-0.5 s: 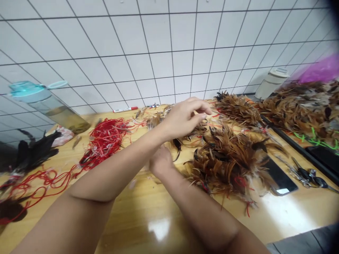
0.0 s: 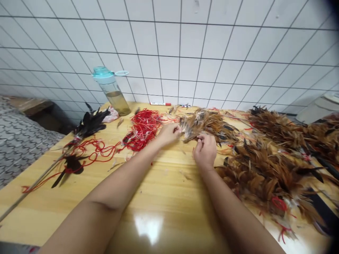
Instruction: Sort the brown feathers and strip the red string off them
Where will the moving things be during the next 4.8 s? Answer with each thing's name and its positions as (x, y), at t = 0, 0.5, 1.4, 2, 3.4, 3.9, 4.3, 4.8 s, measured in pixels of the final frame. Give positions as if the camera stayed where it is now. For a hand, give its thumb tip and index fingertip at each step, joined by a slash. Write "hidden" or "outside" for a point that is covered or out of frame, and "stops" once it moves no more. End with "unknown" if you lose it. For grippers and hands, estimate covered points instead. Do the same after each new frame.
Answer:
left hand: (180, 131)/(180, 133) (184, 137)/(185, 138) (193, 139)/(193, 138) (179, 134)/(186, 135) (180, 137)/(183, 138) (181, 133)/(184, 135) (184, 133)/(186, 135) (187, 132)/(188, 134)
right hand: (200, 140)/(198, 137) (196, 141)/(195, 141) (192, 140)/(189, 143) (196, 138)/(193, 141) (195, 139)/(193, 141) (192, 141)/(190, 143) (189, 142)/(188, 144) (195, 137)/(194, 140)

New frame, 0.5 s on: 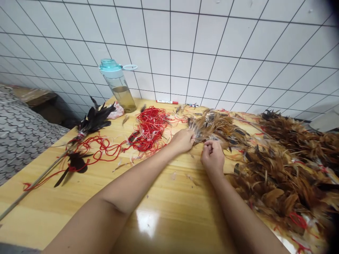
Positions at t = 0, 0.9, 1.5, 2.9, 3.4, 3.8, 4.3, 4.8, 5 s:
left hand: (193, 139)/(193, 141) (205, 143)/(203, 142) (187, 136)/(194, 138) (189, 140)/(191, 141) (191, 136)/(193, 138) (194, 136)/(196, 138) (197, 135)/(198, 137) (205, 141)/(202, 140) (205, 140)/(202, 139)
right hand: (206, 146)/(204, 144) (202, 144)/(198, 147) (207, 143)/(203, 145) (206, 144)/(202, 145) (201, 145)/(198, 147) (198, 146)/(197, 148) (206, 141)/(204, 144) (200, 144)/(198, 146) (200, 144)/(198, 145)

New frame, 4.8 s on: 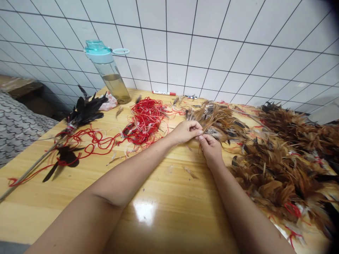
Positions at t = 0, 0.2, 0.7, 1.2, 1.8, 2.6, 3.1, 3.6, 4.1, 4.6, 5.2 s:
left hand: (203, 133)/(201, 133) (204, 132)/(201, 131) (198, 126)/(198, 124) (192, 139)/(190, 135) (189, 137)/(189, 137) (191, 129)/(188, 127) (201, 137)/(196, 135) (201, 138)/(197, 134) (201, 136)/(198, 136) (203, 135)/(197, 134) (204, 136)/(200, 133)

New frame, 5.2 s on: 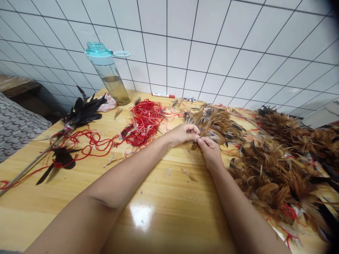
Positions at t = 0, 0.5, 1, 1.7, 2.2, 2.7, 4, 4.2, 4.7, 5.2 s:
left hand: (202, 138)/(199, 135) (203, 138)/(198, 135) (204, 139)/(198, 136) (194, 141)/(193, 142) (200, 137)/(197, 134) (200, 140)/(198, 136) (201, 137)/(198, 133) (201, 138)/(198, 134) (202, 139)/(198, 134) (202, 136)/(198, 131)
right hand: (197, 139)/(197, 143) (198, 139)/(197, 140) (196, 140)/(195, 142) (206, 134)/(203, 137) (202, 137)/(200, 137) (199, 139)/(197, 140) (200, 138)/(198, 140) (200, 138)/(198, 140) (202, 138)/(200, 141) (201, 139)/(200, 143)

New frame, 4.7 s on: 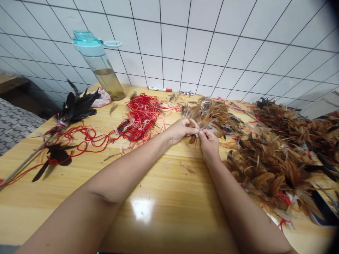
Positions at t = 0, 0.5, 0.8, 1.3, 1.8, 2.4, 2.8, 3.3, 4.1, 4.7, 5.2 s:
small bunch of brown feathers: (205, 124) (205, 124) (206, 124) (205, 126) (205, 126) (203, 125) (210, 122) (212, 125) (211, 128) stops
left hand: (200, 132)/(196, 128) (200, 129)/(196, 124) (199, 128)/(196, 124) (200, 130)/(198, 125) (201, 133)/(196, 132) (198, 133)/(196, 132) (191, 131)/(198, 130) (192, 131)/(196, 131) (192, 132)/(192, 134) (194, 137)/(198, 137) (200, 130)/(197, 132)
right hand: (200, 131)/(198, 135) (199, 132)/(198, 136) (200, 133)/(200, 138) (197, 134)/(197, 139) (198, 135)/(197, 140) (195, 134)/(193, 136) (206, 130)/(203, 133) (208, 134)/(205, 137) (206, 137)/(204, 141) stops

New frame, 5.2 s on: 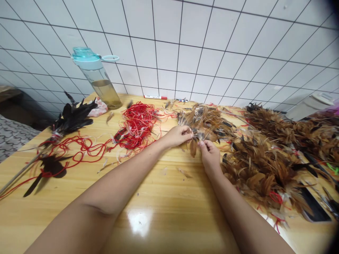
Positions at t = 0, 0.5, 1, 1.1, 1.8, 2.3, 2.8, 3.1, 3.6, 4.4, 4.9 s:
left hand: (194, 136)/(192, 137) (198, 139)/(197, 138) (196, 135)/(197, 134) (191, 136)/(194, 134) (186, 132)/(187, 132) (199, 141)/(195, 140) (193, 132)/(192, 132) (184, 131)/(184, 132) (183, 132)/(184, 134) (197, 142)/(196, 143) (196, 144)/(193, 146)

